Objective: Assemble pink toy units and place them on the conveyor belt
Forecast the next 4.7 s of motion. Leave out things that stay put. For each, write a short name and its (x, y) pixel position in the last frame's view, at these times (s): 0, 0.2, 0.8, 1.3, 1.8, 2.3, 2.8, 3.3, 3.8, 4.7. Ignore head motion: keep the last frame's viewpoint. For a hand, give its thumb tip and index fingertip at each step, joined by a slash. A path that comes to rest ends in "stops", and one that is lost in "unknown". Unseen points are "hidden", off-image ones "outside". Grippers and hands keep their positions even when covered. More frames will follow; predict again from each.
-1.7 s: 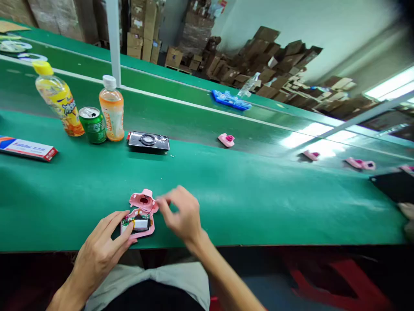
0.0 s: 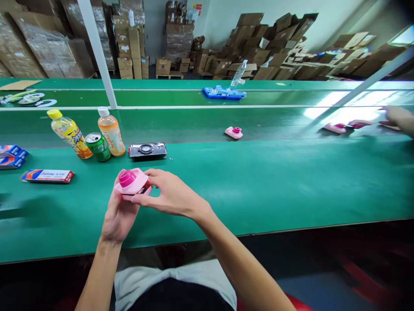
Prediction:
pink toy camera: (132, 183) (134, 187) (117, 189) (106, 189) (108, 197) (106, 202) (174, 145) (184, 139) stops
pink toy camera: hidden hidden (71, 202) (71, 202) (71, 202) (71, 202) (71, 202) (71, 202) (126, 209) (159, 213)
left hand: (118, 185)/(127, 172) (120, 186)/(133, 176) (126, 190)/(132, 175) (132, 188)/(133, 178) (141, 195)/(138, 182) (146, 200)/(141, 185) (103, 205)/(83, 195) (104, 207)/(86, 203) (124, 192)/(132, 183) (142, 220)/(140, 217)
right hand: (127, 199)/(139, 195) (128, 204)/(145, 200) (132, 201)/(132, 191) (144, 186)/(144, 185) (158, 190)/(158, 179) (155, 196)/(154, 188) (184, 149)/(191, 144) (181, 153)/(192, 141) (146, 197)/(146, 178) (178, 196)/(179, 191)

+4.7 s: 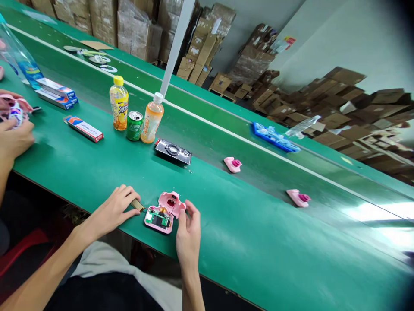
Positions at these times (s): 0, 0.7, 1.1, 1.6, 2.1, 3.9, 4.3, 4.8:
pink toy camera: (162, 213) (151, 219) (150, 217) (143, 216) (142, 214) (146, 203) (125, 212) (137, 207)
left hand: (141, 208)/(140, 205) (142, 200)/(145, 187) (141, 201)/(145, 187) (141, 195)/(143, 188) (139, 194)/(145, 196) (138, 185)/(144, 186) (132, 189)/(144, 185) (142, 206)/(147, 200)
right hand: (185, 209)/(186, 204) (146, 198)/(141, 199) (146, 195)/(143, 200) (145, 192)/(141, 195) (144, 191)/(139, 193) outside (138, 198)/(134, 196) (142, 212)/(139, 206)

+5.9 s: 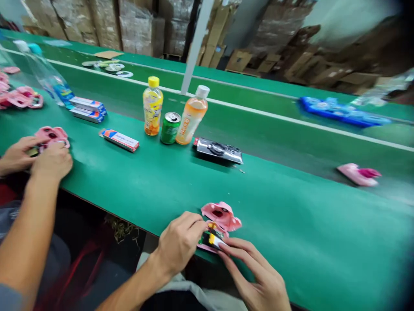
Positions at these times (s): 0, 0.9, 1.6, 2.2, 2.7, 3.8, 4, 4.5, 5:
pink toy camera: (217, 229) (204, 228) (201, 227) (196, 223) (193, 196) (189, 198) (193, 204) (269, 154) (262, 148)
left hand: (203, 228)/(207, 230) (209, 245)/(212, 235) (207, 249)/(214, 241) (209, 249)/(210, 243) (205, 197)/(210, 183) (193, 189)/(192, 183) (195, 197)/(190, 188) (219, 220)/(209, 205) (215, 213)/(203, 195)
right hand: (223, 252)/(218, 247) (229, 255)/(212, 241) (270, 231)/(250, 223) (223, 216)/(227, 221) (236, 203)/(225, 192) (217, 213)/(221, 209) (212, 220)/(216, 212) (267, 150)/(276, 156) (242, 187)/(237, 176)

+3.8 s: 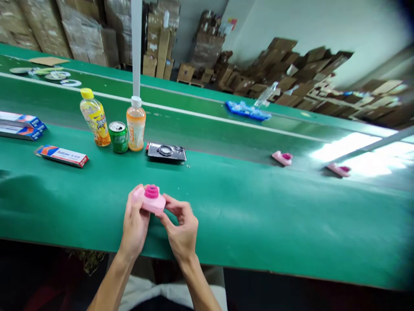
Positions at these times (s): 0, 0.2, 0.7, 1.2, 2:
pink toy camera: (150, 200) (155, 204) (209, 147) (205, 144) (205, 144)
left hand: (139, 191)/(142, 185) (142, 199)/(143, 191) (168, 213)/(161, 202) (159, 208)/(153, 194) (167, 214)/(171, 209)
right hand: (159, 208)/(165, 203) (155, 216)/(162, 207) (199, 145)/(208, 149) (190, 179)/(187, 170) (195, 172)/(199, 163)

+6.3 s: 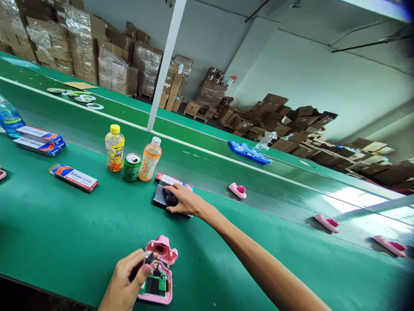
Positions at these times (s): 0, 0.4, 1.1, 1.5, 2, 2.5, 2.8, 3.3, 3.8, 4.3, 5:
black phone with ring holder: (171, 200) (175, 181) (168, 184) (167, 185) (172, 186) stops
left hand: (151, 263)/(148, 278) (149, 260)/(149, 274) (148, 260)/(148, 274) (153, 273)/(159, 270) (153, 277)/(157, 274) (169, 295)/(169, 268) (163, 292)/(160, 287) (144, 280)/(152, 269) (144, 278)/(151, 274) (146, 301)/(154, 278) (146, 297)/(152, 283)
right hand: (168, 207)/(163, 186) (169, 185)/(164, 170) (170, 191)/(162, 172) (166, 206)/(160, 187) (171, 195)/(171, 175) unknown

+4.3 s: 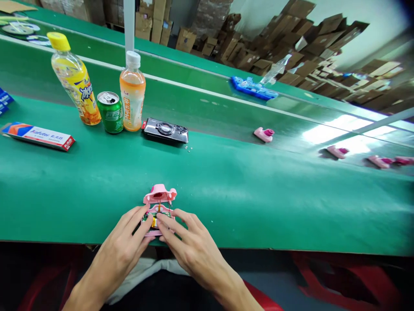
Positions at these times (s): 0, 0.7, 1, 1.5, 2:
pink toy camera: (158, 213) (160, 209) (158, 216) (144, 207) (119, 189)
left hand: (151, 233)/(156, 216) (151, 231)/(155, 220) (152, 230)/(154, 222) (115, 203)/(129, 183) (95, 186)/(112, 170)
right hand: (167, 233)/(155, 223) (154, 178)/(169, 188) (135, 198)/(164, 192) (155, 205)/(140, 205) (132, 183)/(141, 187)

